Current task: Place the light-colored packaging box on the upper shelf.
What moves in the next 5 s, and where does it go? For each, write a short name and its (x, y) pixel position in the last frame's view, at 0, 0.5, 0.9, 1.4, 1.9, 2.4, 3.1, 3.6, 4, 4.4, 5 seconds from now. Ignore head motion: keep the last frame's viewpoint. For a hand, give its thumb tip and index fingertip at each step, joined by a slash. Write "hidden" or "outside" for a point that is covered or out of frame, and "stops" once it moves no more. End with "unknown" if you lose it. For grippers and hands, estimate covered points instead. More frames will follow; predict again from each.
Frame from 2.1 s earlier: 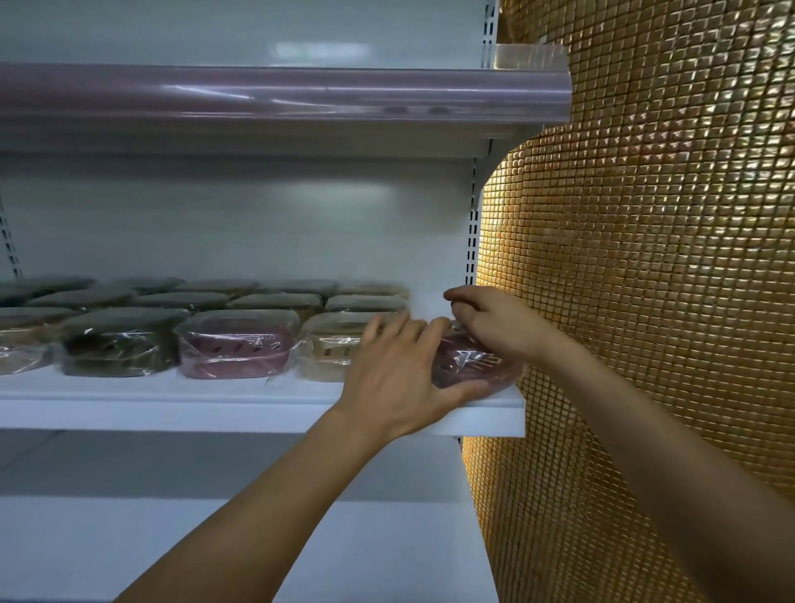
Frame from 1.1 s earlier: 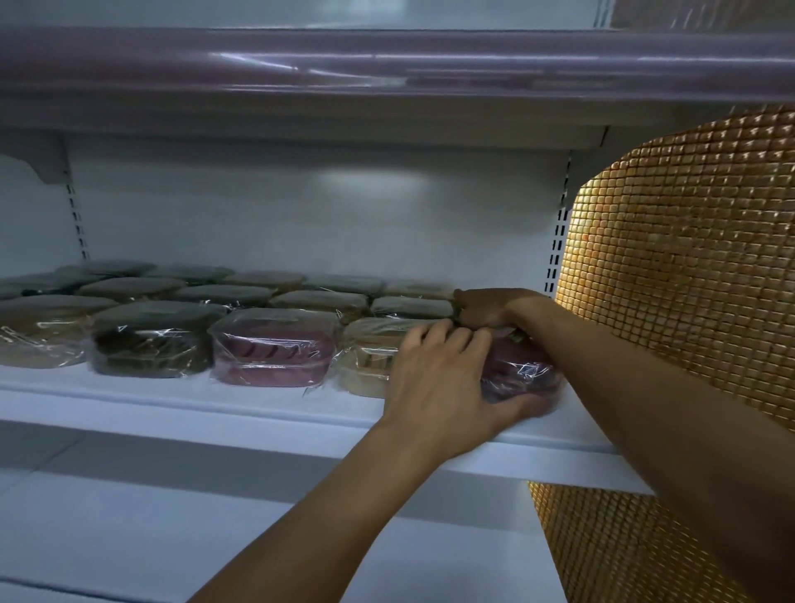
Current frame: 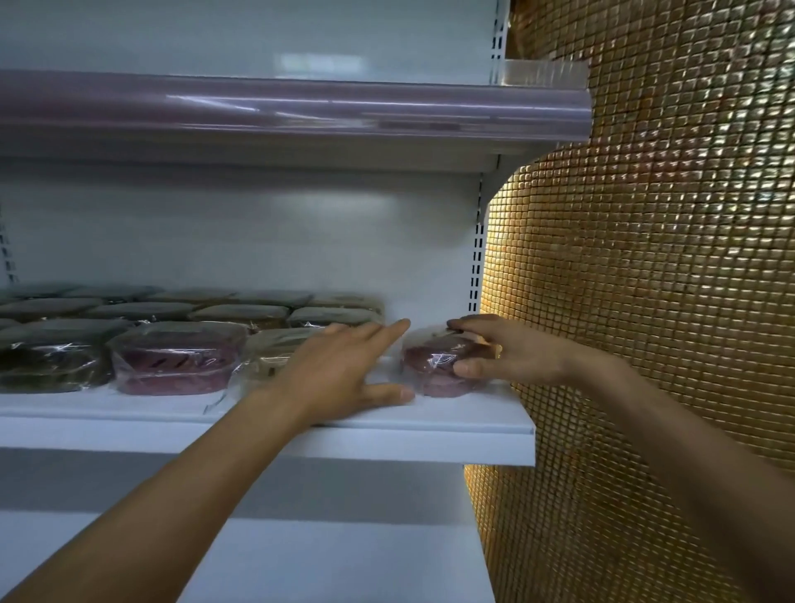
pink wrapped soap box: (445, 363) (425, 325) (426, 321) stops
pink wrapped soap box: (178, 358) (178, 358) (178, 358) (178, 358) (178, 358) (188, 357) (238, 301) (435, 335) (440, 355) (423, 340) (448, 341)
left hand: (407, 383)/(409, 316) (368, 363)/(375, 353) (366, 359)/(371, 355) (329, 348)/(327, 333) (187, 341)/(211, 320) (176, 396)/(200, 320) (223, 330)/(232, 255) (437, 359)/(436, 296) (429, 367)/(424, 318) (358, 372)/(348, 333) (206, 379)/(211, 331)
right hand: (451, 360)/(447, 321) (443, 324)/(449, 305) (437, 322)/(450, 293) (373, 355)/(377, 323) (276, 336)/(257, 321) (166, 395)/(207, 355) (234, 329)/(249, 257) (432, 362)/(432, 299) (443, 373)/(448, 318) (423, 354)/(430, 309) (243, 352)/(223, 316)

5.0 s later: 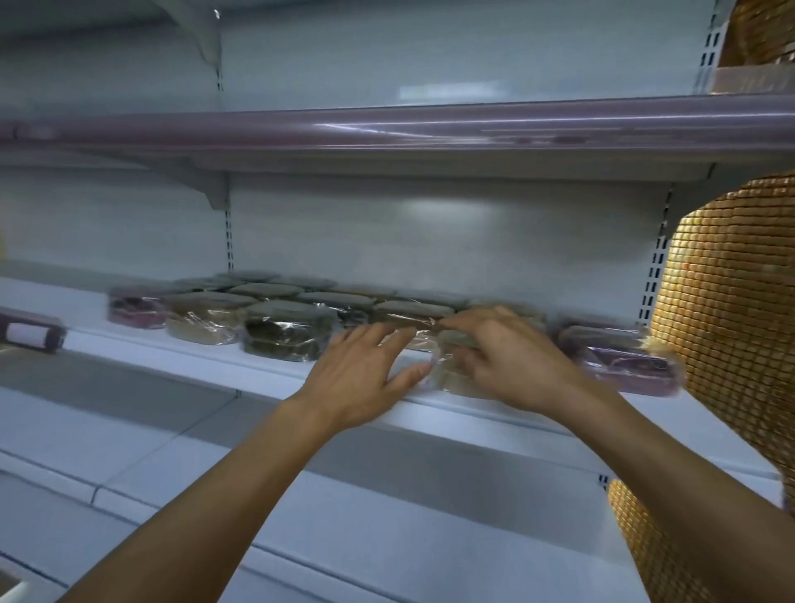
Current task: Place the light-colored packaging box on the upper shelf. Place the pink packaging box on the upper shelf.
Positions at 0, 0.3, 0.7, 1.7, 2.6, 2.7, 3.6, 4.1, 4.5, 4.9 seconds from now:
pink wrapped soap box: (140, 306) (140, 306) (140, 306) (160, 302) (130, 274) (138, 270) (403, 289) (644, 392) (624, 390) (634, 387)
left hand: (418, 365)/(412, 323) (337, 367)/(351, 335) (232, 350)/(246, 314) (149, 325)/(133, 270) (133, 290)/(101, 247) (136, 287)/(105, 243) (391, 308)/(375, 249) (636, 403)/(608, 331) (590, 403)/(559, 361) (524, 395)/(523, 348)
right hand: (452, 345)/(431, 312) (356, 353)/(339, 329) (261, 343)/(250, 315) (139, 307)/(170, 293) (109, 280)/(145, 266) (115, 274)/(145, 262) (395, 284)/(422, 256) (659, 391)/(675, 346) (673, 399)/(673, 358) (583, 374)/(585, 331)

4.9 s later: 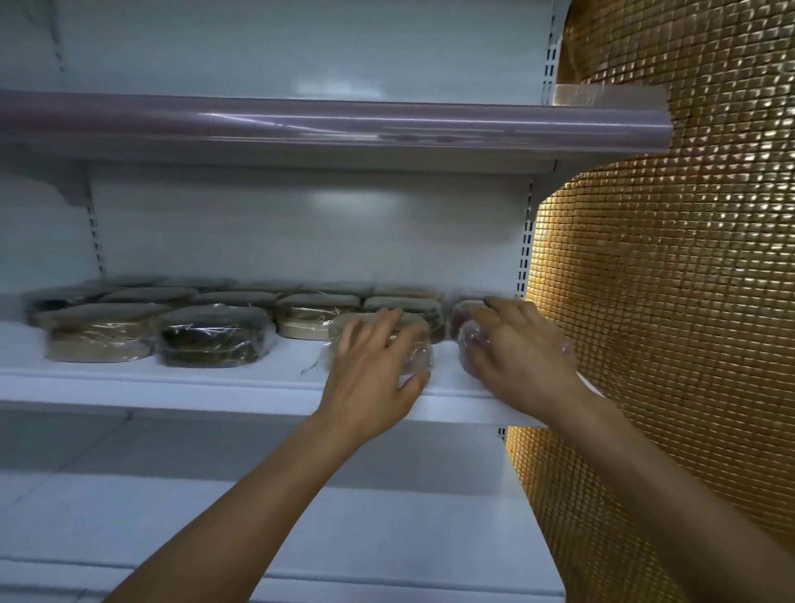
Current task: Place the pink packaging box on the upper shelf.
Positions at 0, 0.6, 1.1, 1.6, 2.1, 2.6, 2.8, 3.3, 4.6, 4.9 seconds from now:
dark green wrapped soap box: (214, 336) (214, 336) (220, 336) (214, 315) (31, 294) outside (2, 324) outside stops
beige wrapped soap box: (103, 332) (103, 332) (103, 332) (103, 332) (103, 332) (103, 332) (103, 332) (107, 331) (297, 335) (306, 338)
beige wrapped soap box: (149, 296) (149, 296) (149, 296) (149, 296) (149, 296) (149, 296) (149, 296) (149, 296) (144, 308) (125, 318)
left hand: (422, 368)/(419, 326) (268, 360)/(262, 305) (176, 352)/(170, 303) (175, 331)/(174, 282) (23, 322)/outside outside (11, 339)/outside (31, 315)/(56, 290) (166, 320)/(165, 288) (143, 332)/(142, 301)
right hand: (467, 342)/(468, 305) (278, 336)/(274, 296) (217, 355)/(232, 303) (201, 336)/(221, 279) (22, 305)/(30, 254) (4, 346)/outside (47, 341)/(32, 296) (74, 341)/(90, 303) (203, 332)/(222, 327) (205, 322)/(231, 297)

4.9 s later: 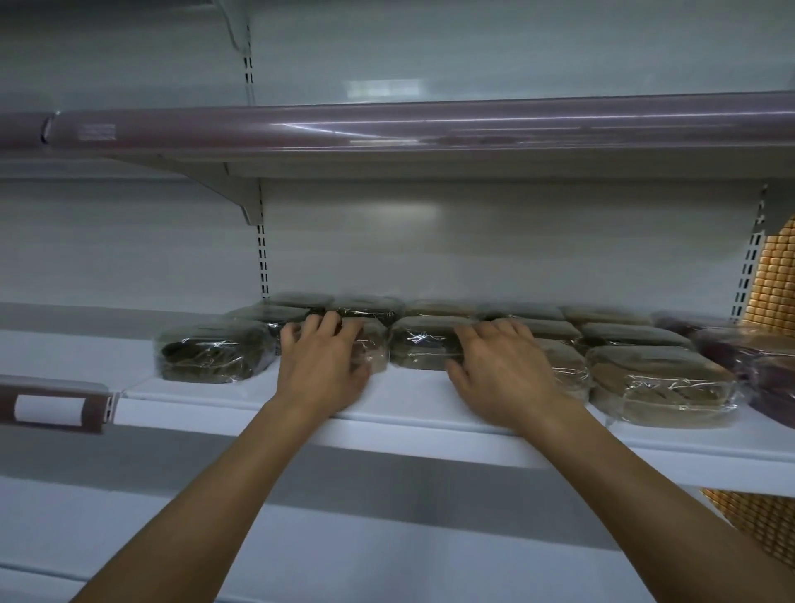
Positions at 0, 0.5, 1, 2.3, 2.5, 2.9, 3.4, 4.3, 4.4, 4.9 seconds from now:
beige wrapped soap box: (342, 346) (333, 367) (394, 379) (403, 374) (415, 372) (429, 365) (448, 348) (457, 339) stops
dark green wrapped soap box: (430, 342) (392, 332) (380, 327) (348, 332) stops
left hand: (367, 362)/(358, 328) (362, 393)/(359, 339) (414, 403)/(414, 344) (344, 318)/(354, 337) (427, 370)/(410, 340) (443, 363)/(415, 331) (467, 344)/(441, 327) (506, 310)/(501, 298) (506, 312)/(504, 296) (521, 311)/(514, 306)
right hand: (448, 354)/(459, 325) (400, 343)/(394, 324) (394, 318)/(408, 334) (483, 328)/(470, 325) (537, 333)/(529, 341) (523, 340)/(531, 363) (555, 370)/(541, 343) (562, 314)/(541, 306) (559, 313)/(541, 306) (557, 316)/(552, 322)

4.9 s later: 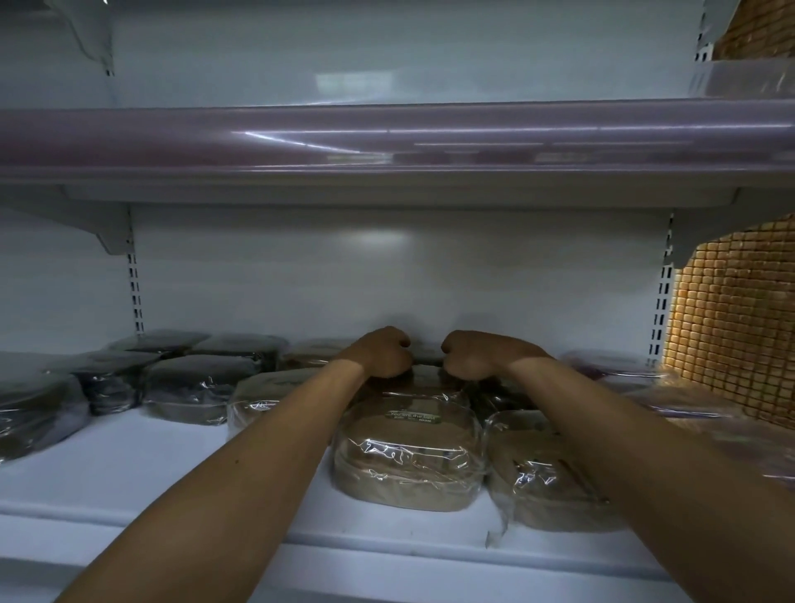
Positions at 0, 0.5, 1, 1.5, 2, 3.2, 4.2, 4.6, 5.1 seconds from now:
beige wrapped soap box: (280, 403) (280, 403) (280, 403) (280, 403) (280, 403) (280, 403) (287, 412) (338, 402) (355, 401)
dark green wrapped soap box: (426, 353) (423, 354) (412, 307) (207, 381) (140, 423) (125, 424) stops
dark green wrapped soap box: (503, 395) (503, 395) (503, 395) (503, 395) (503, 395) (521, 391) (225, 341) (185, 351) (187, 351)
beige wrapped soap box: (313, 353) (313, 353) (313, 353) (313, 353) (313, 353) (313, 353) (313, 353) (313, 353) (351, 356)
left hand: (409, 354)/(408, 347) (416, 355)/(414, 341) (400, 309)/(398, 276) (184, 417)/(178, 343) (102, 439)/(110, 370) (508, 417)/(498, 396) (239, 348)/(215, 305) (196, 347)/(166, 321) (325, 340)/(325, 337)
right hand: (445, 362)/(445, 366) (429, 360)/(432, 360) (423, 309)/(421, 296) (191, 406)/(199, 356) (138, 459)/(157, 394) (520, 390)/(533, 366) (239, 388)/(266, 369) (275, 413)/(274, 375) (321, 427)/(355, 371)

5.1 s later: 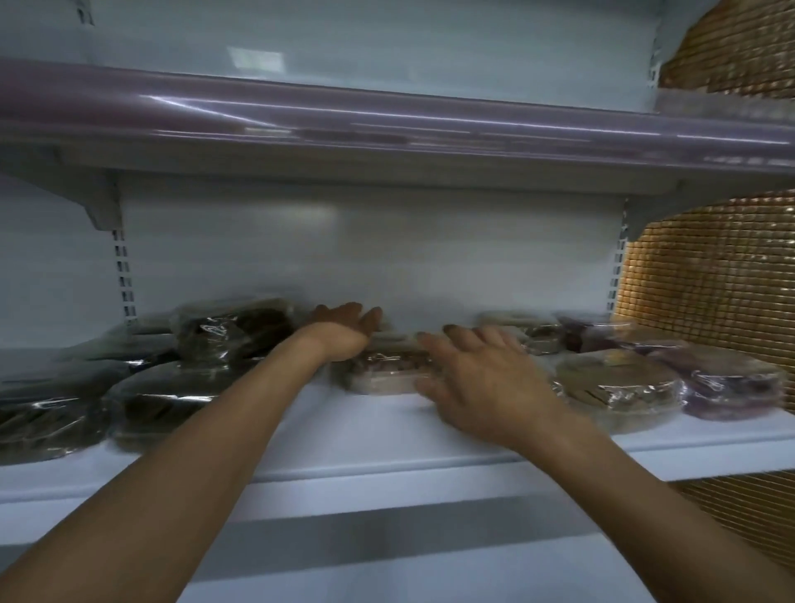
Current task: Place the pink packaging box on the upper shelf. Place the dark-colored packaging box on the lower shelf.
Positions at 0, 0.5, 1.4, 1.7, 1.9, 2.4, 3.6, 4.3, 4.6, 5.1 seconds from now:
beige wrapped soap box: (389, 366) (389, 366) (404, 355) (397, 354) stops
dark green wrapped soap box: (174, 403) (174, 403) (174, 403) (174, 403) (174, 403) (206, 401) (172, 423) stops
dark green wrapped soap box: (236, 329) (236, 329) (236, 329) (236, 329) (236, 329) (236, 329) (234, 338) (242, 333) (236, 331) (209, 311)
beige wrapped soap box: (384, 328) (420, 326) stops
left hand: (379, 309)/(365, 308) (429, 324)/(416, 312) (425, 349)/(417, 332) (355, 399)/(356, 374) (296, 441)/(304, 411) (188, 428)/(153, 367) (220, 348)/(178, 292) (234, 347)/(187, 299) (229, 346)/(183, 297) (187, 326)/(150, 277)
right hand: (427, 377)/(431, 332) (534, 370)/(520, 347) (458, 386)/(447, 352) (382, 431)/(362, 388) (343, 447)/(324, 395) (225, 436)/(270, 348) (230, 394)/(256, 347) (191, 431)/(252, 357) (199, 432)/(237, 372) (204, 418)/(268, 348)

